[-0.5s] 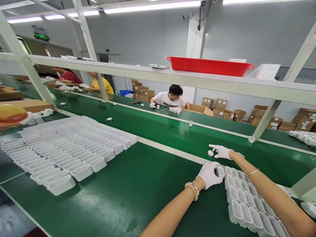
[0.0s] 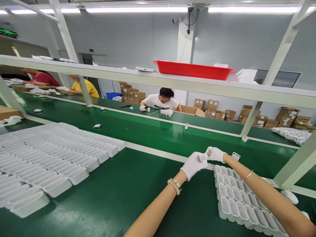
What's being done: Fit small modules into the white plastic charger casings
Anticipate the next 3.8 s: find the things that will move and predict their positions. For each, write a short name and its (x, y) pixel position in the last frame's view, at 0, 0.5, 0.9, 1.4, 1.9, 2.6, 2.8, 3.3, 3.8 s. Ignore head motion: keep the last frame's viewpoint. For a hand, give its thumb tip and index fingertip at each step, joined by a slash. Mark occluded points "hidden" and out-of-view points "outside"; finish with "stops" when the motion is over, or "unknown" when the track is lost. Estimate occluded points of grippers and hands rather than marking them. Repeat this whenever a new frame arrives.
white charger casing: (202, 158) (201, 148) (225, 180) (227, 183) (224, 183) (225, 182) (230, 181) (240, 183) (250, 199)
white-capped circuit module: (208, 153) (220, 152) (270, 189) (258, 186) (248, 186) (257, 183) (270, 181) (274, 182) (284, 195)
left hand: (207, 166)/(205, 162) (201, 157)/(202, 145) (212, 182)/(230, 173) (214, 186)/(230, 183) (211, 185)/(221, 188) (219, 188)/(229, 181) (225, 188)/(236, 174) (234, 187)/(240, 175) (236, 189)/(248, 167)
right hand: (203, 148)/(204, 145) (212, 147)/(211, 147) (252, 201)/(246, 181) (242, 196)/(234, 179) (242, 193)/(238, 194) (238, 205)/(224, 171) (238, 202)/(244, 164) (245, 192)/(244, 161) (247, 201)/(239, 179)

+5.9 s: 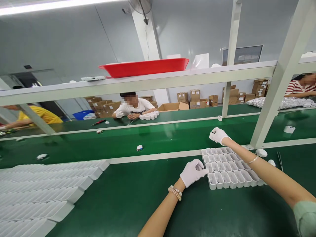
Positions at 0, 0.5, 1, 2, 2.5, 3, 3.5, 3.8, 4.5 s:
white charger casing: (212, 181) (212, 181) (210, 182) (203, 178) (201, 171) (200, 163) (198, 156) (202, 160) (203, 161)
white-capped circuit module: (140, 147) (140, 147) (140, 147) (140, 147) (140, 147) (163, 139) (216, 146) (219, 154) (216, 155)
left hand: (207, 168)/(203, 170) (211, 185)/(206, 184) (208, 172)/(207, 173) (200, 166)/(200, 166) unknown

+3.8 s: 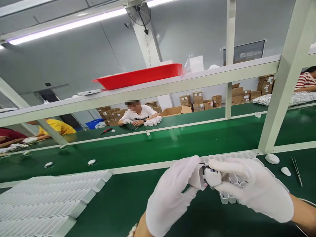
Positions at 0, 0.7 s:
right hand: (217, 180)/(208, 177) (217, 183)/(217, 190)

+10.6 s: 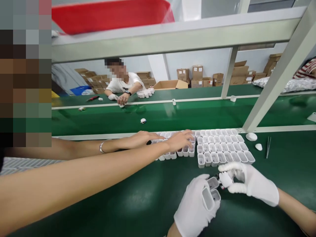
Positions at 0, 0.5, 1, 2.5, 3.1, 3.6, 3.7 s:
white charger casing: (213, 183) (214, 186) hidden (217, 194) (226, 199) stops
white-capped circuit module: (225, 179) (224, 198) (221, 198) (220, 197) hidden hidden hidden
left hand: (207, 181)/(208, 173) (159, 165)/(168, 171) unknown
right hand: (230, 193)/(220, 172) (231, 220)/(220, 184) (226, 217)/(219, 185) (221, 228)/(212, 177) (225, 207)/(215, 180) (225, 193)/(234, 207) (226, 195)/(234, 207)

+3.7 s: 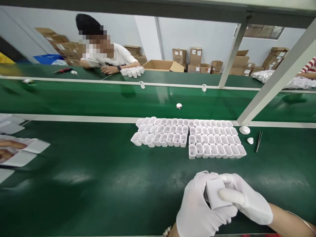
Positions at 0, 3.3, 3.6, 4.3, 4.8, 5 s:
white charger casing: (216, 193) (202, 108) stops
white charger casing: hidden hidden hidden (189, 194) (180, 192) (180, 195)
white-capped circuit module: (179, 106) (219, 105) (219, 104) (219, 99) (174, 192) (167, 193)
right hand: (218, 192)/(224, 202) (219, 95)/(219, 96) unknown

